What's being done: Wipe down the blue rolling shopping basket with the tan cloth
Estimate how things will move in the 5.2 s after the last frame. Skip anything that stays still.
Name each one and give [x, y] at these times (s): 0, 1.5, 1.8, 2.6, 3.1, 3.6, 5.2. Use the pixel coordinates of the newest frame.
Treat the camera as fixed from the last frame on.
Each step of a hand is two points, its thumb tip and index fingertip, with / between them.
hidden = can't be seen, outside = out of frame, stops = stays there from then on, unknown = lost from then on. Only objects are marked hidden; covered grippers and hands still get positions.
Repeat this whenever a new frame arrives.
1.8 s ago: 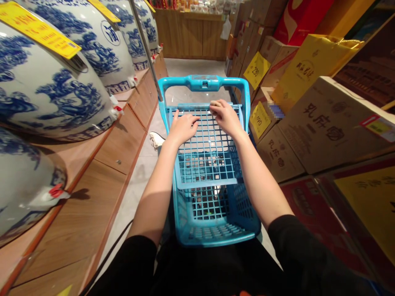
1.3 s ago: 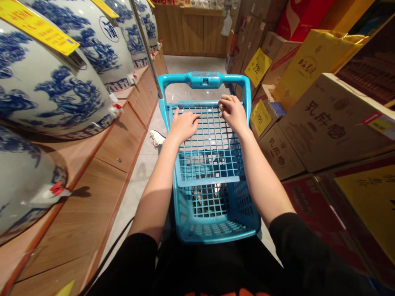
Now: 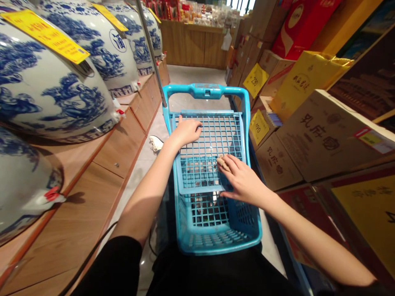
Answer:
tan cloth: [221, 162] [190, 151] [184, 139] [178, 136] [178, 128] [175, 118] [191, 177]
blue rolling shopping basket: [212, 167] [212, 165] [212, 164] [212, 163] [212, 163] [213, 162] [212, 157]
left hand: [200, 129]/[202, 128] [183, 151]/[184, 136] [186, 158]/[179, 140] [187, 164]/[169, 140] [187, 163]/[169, 141] [185, 160]/[171, 140] [172, 154]/[176, 146]
right hand: [221, 190]/[215, 167] [204, 158]/[182, 160] [195, 148]/[180, 150] [190, 145]/[174, 148] [185, 135]/[173, 138] [180, 125]/[172, 129] [195, 187]/[181, 192]

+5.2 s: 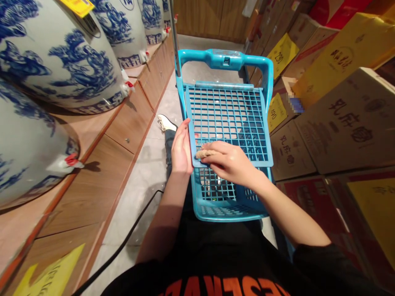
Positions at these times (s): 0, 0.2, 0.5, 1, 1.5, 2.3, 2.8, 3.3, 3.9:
tan cloth: [204, 154] [200, 158] [200, 150] [203, 123] [188, 139] [189, 138] [190, 151] [195, 143] [192, 153]
blue rolling shopping basket: [227, 136] [226, 136] [226, 136] [227, 136] [227, 133] [227, 134] [226, 134] [227, 136] [226, 144]
left hand: [185, 128]/[190, 120] [183, 126]/[190, 120] [182, 127]/[190, 120] [173, 125]/[190, 118] [163, 129]/[181, 116] [164, 128]/[182, 115] [164, 128]/[182, 115] [165, 129]/[184, 117] [165, 129]/[183, 120]
right hand: [208, 164]/[194, 168] [206, 164]/[191, 166] [208, 158]/[190, 155] [210, 136]/[191, 131] [198, 147]/[181, 151] [197, 149]/[184, 155] [197, 161]/[191, 167] [196, 154]/[192, 158] [196, 161]/[191, 166]

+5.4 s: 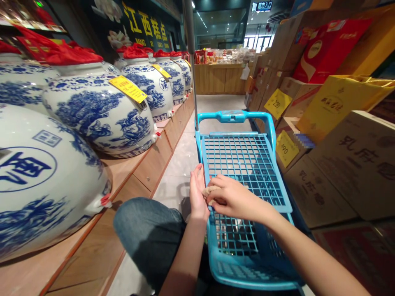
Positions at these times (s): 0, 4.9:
blue rolling shopping basket: [244, 193] [242, 184]
right hand: [213, 203]/[209, 206] [208, 204]/[204, 198]

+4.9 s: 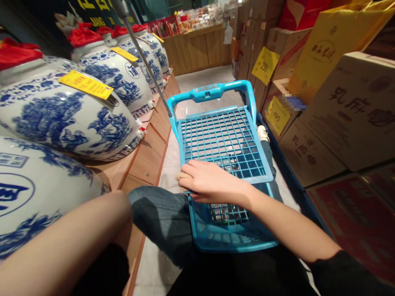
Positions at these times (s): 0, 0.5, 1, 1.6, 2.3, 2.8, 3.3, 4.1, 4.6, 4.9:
tan cloth: [181, 177] [186, 175] [190, 173] [209, 171] [196, 181] [200, 169] [189, 184] [192, 190] [204, 186] [201, 189]
right hand: [190, 191]/[184, 187] [193, 192]/[186, 185] [196, 185]/[191, 182] [206, 184]/[203, 184] [201, 188]/[191, 188] [204, 183]/[193, 175] [200, 193]/[184, 189] [197, 198]/[188, 197] [204, 191]/[198, 194] [201, 195]/[198, 200]

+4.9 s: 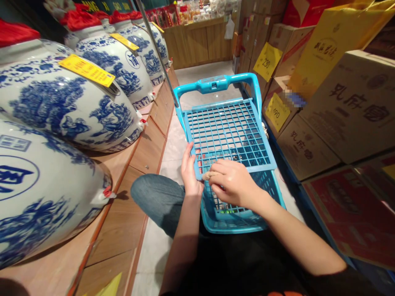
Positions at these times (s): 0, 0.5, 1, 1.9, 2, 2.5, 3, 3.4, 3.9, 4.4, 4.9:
tan cloth: [209, 175] [210, 166] [201, 173] [209, 161] [208, 165] [208, 168] [212, 158] [213, 159] [207, 162] [210, 160] [211, 160]
left hand: [195, 153]/[192, 143] [194, 155]/[192, 141] [184, 154]/[190, 141] [199, 155]/[201, 146] [199, 154]/[202, 147] stops
right hand: [209, 180]/[206, 185] [211, 175]/[206, 178] [207, 180]/[196, 178] [220, 172]/[203, 169] [219, 173]/[201, 171] [219, 174]/[202, 173] [223, 167]/[206, 165] [219, 168]/[207, 162] [216, 172]/[200, 167] [219, 169]/[201, 167] [215, 170]/[204, 166]

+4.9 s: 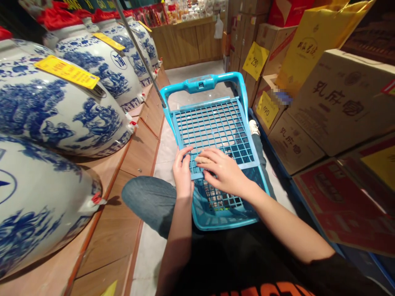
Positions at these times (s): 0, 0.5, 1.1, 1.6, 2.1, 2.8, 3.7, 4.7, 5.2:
tan cloth: [202, 160] [201, 160] [207, 156] [223, 146] [216, 156] [216, 154] [226, 159] [237, 154] [236, 162]
left hand: [189, 154]/[192, 149] [188, 154]/[193, 149] [189, 155]/[193, 150] [189, 155]/[193, 151] [186, 155]/[191, 151] [204, 172]/[212, 149] [213, 177]/[212, 154] [223, 176]/[213, 158] [214, 159]/[213, 161]
right hand: [206, 169]/[195, 166] [212, 168]/[194, 167] [217, 163]/[200, 162] [233, 154]/[216, 154] [221, 175]/[209, 156] [223, 169]/[208, 157] [233, 167]/[218, 166] [241, 164]/[227, 162] [242, 169]/[228, 168]

